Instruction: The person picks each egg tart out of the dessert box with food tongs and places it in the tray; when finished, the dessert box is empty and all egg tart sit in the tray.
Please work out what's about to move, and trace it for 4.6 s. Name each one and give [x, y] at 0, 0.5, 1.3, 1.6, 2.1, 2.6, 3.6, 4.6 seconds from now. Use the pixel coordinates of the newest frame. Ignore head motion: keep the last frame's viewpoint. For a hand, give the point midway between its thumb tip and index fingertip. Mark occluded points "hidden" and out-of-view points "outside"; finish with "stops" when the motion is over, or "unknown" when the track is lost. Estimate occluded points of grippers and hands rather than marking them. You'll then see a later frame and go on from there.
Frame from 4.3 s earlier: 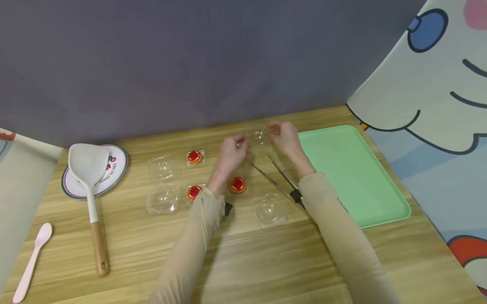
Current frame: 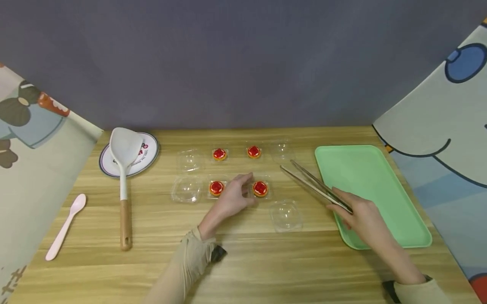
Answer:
metal food tongs: [317, 187] [317, 191] [304, 197] [301, 196] [299, 195] [298, 197] [305, 196] [337, 200]
red-topped egg tart: [260, 189] [260, 189] [260, 189] [260, 189] [259, 187] [259, 187] [266, 182] [295, 176]
right hand: [334, 200] [336, 201] [321, 207] [316, 205] [311, 201] [309, 204] [320, 206] [353, 211]

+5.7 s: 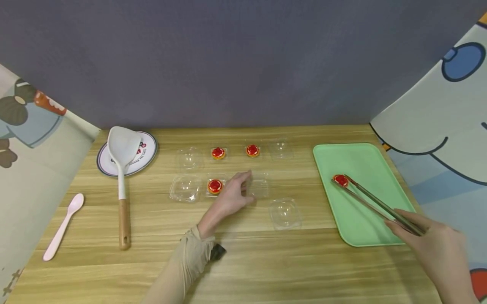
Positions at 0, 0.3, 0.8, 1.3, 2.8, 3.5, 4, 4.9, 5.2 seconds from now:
metal food tongs: [378, 209] [382, 209] [386, 209] [378, 203] [282, 190] [268, 190] [264, 189] [255, 189] [255, 189]
left hand: [255, 187] [255, 186] [254, 186] [254, 183] [210, 179] [214, 184] stops
right hand: [400, 223] [403, 223] [406, 222] [395, 217] [297, 198] [283, 195] [279, 195] [266, 195] [265, 196]

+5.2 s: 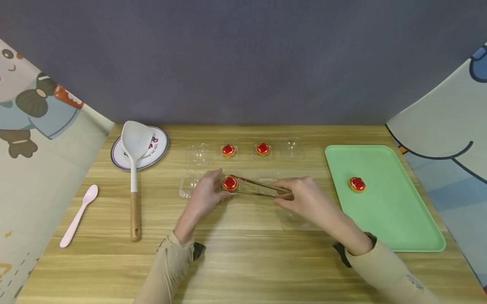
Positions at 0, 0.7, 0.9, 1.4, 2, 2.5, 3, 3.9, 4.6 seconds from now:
metal food tongs: [264, 188] [264, 188] [265, 188] [267, 188] [273, 190] [286, 191] [311, 193] [345, 194] [378, 199]
red-topped egg tart: [230, 183] [229, 182] [230, 182] [232, 181] [236, 181] [247, 179] [268, 173] [302, 167] [336, 166]
right hand: [274, 195] [275, 195] [276, 195] [278, 195] [287, 199] [300, 202] [325, 205] [359, 207] [392, 213]

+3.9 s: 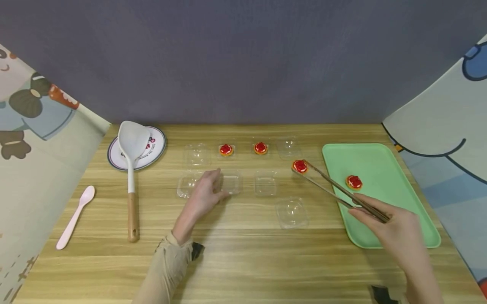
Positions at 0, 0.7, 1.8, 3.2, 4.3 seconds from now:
metal food tongs: [342, 193] [374, 197] [421, 215] [411, 207] [274, 162]
red-topped egg tart: [300, 166] [333, 165] [384, 180] stops
left hand: [224, 182] [225, 181] [225, 181] [222, 172] [218, 148]
right hand: [356, 205] [389, 210] [445, 226] [433, 216] [288, 167]

